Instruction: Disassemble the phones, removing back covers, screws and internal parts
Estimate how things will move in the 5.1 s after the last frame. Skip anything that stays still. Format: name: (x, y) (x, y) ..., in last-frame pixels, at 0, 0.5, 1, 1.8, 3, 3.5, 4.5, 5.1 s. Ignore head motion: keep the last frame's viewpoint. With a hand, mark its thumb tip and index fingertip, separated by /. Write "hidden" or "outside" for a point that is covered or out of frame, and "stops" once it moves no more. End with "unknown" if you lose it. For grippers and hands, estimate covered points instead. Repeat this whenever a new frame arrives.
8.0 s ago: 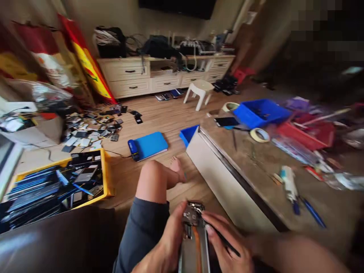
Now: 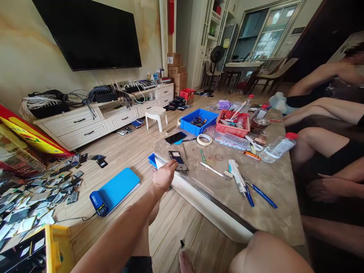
black tweezers: hidden hidden (184, 263) (217, 270) outside outside outside outside
left hand: (171, 168)/(178, 164) (153, 197)/(157, 188) (165, 192)/(164, 180) (156, 195)/(157, 185) (150, 197)/(148, 183) outside (145, 249)/(152, 231) (133, 227)/(143, 217)

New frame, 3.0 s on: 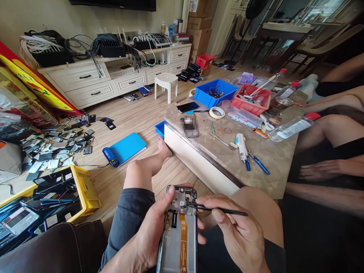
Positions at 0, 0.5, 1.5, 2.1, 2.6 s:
opened phone with orange flex cable: (180, 230) (183, 214) (161, 209) (156, 203) hidden
black tweezers: (219, 209) (227, 208) (178, 218) (179, 220) (196, 232)
left hand: (165, 149)/(161, 140) (193, 208)/(194, 192) (165, 175)/(169, 169) (153, 165)/(159, 161) unknown
right hand: (213, 209)/(203, 205) (228, 206)/(217, 205) (165, 224)/(166, 215) (168, 220)/(165, 217) (182, 221)/(182, 194)

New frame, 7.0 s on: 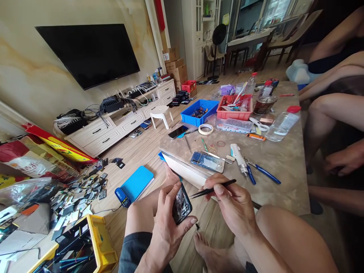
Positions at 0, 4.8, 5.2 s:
opened phone with orange flex cable: (181, 205) (179, 247) (165, 214)
black tweezers: (213, 189) (205, 188) (187, 201)
left hand: (193, 216)/(180, 185) (174, 207)/(187, 208) (148, 189)/(164, 184)
right hand: (215, 185)/(208, 189) (200, 184)/(196, 190) (179, 199)/(183, 213)

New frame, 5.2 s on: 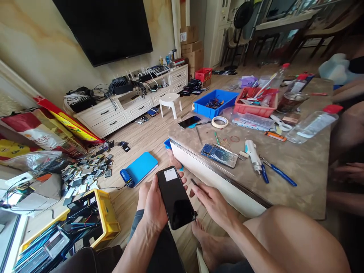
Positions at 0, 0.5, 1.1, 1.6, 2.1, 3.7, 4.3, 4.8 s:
opened phone with orange flex cable: (175, 197) (173, 188) (167, 204) (162, 199) (166, 205) (164, 205) (174, 195) (160, 202)
black tweezers: (199, 188) (189, 197) (181, 216) (189, 207) (193, 206) (243, 163) (239, 170) (239, 170)
white and teal electric screwdriver: (253, 155) (253, 155) (253, 155) (253, 155) (253, 155) (253, 155) (262, 156) (278, 158)
left hand: (160, 173)/(175, 169) (157, 175)/(163, 173) (163, 188)/(168, 180) (152, 185)/(168, 179) (154, 185)/(174, 179) (159, 192)/(163, 184) (167, 181)/(178, 176) (146, 186)/(166, 182)
right hand: (193, 185)/(194, 199) (181, 194)/(183, 205) (175, 211)/(176, 221) (193, 198)/(187, 209) (200, 202)/(195, 201) (246, 168)/(244, 165) unknown

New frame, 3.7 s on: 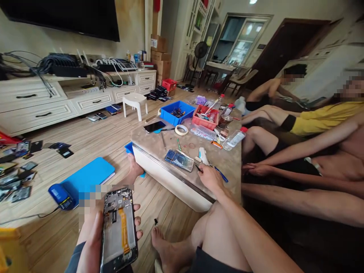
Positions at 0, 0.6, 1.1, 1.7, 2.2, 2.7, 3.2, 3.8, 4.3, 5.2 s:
opened phone with orange flex cable: (119, 229) (133, 213) (114, 229) (122, 246) (127, 246) (130, 243) (129, 247) (133, 244) (133, 245) (129, 246)
black tweezers: (198, 168) (196, 175) stops
white and teal electric screwdriver: (204, 157) (210, 160) (223, 166) (169, 252) (177, 254) outside outside outside outside outside
left hand: (113, 214)/(120, 200) (126, 196)/(140, 188) (94, 211)/(125, 200) (100, 225)/(135, 209) (106, 224)/(132, 206) (112, 221)/(138, 204) (113, 223)/(142, 210) (113, 227)/(138, 212) (116, 223)/(140, 208) (115, 222)/(139, 207)

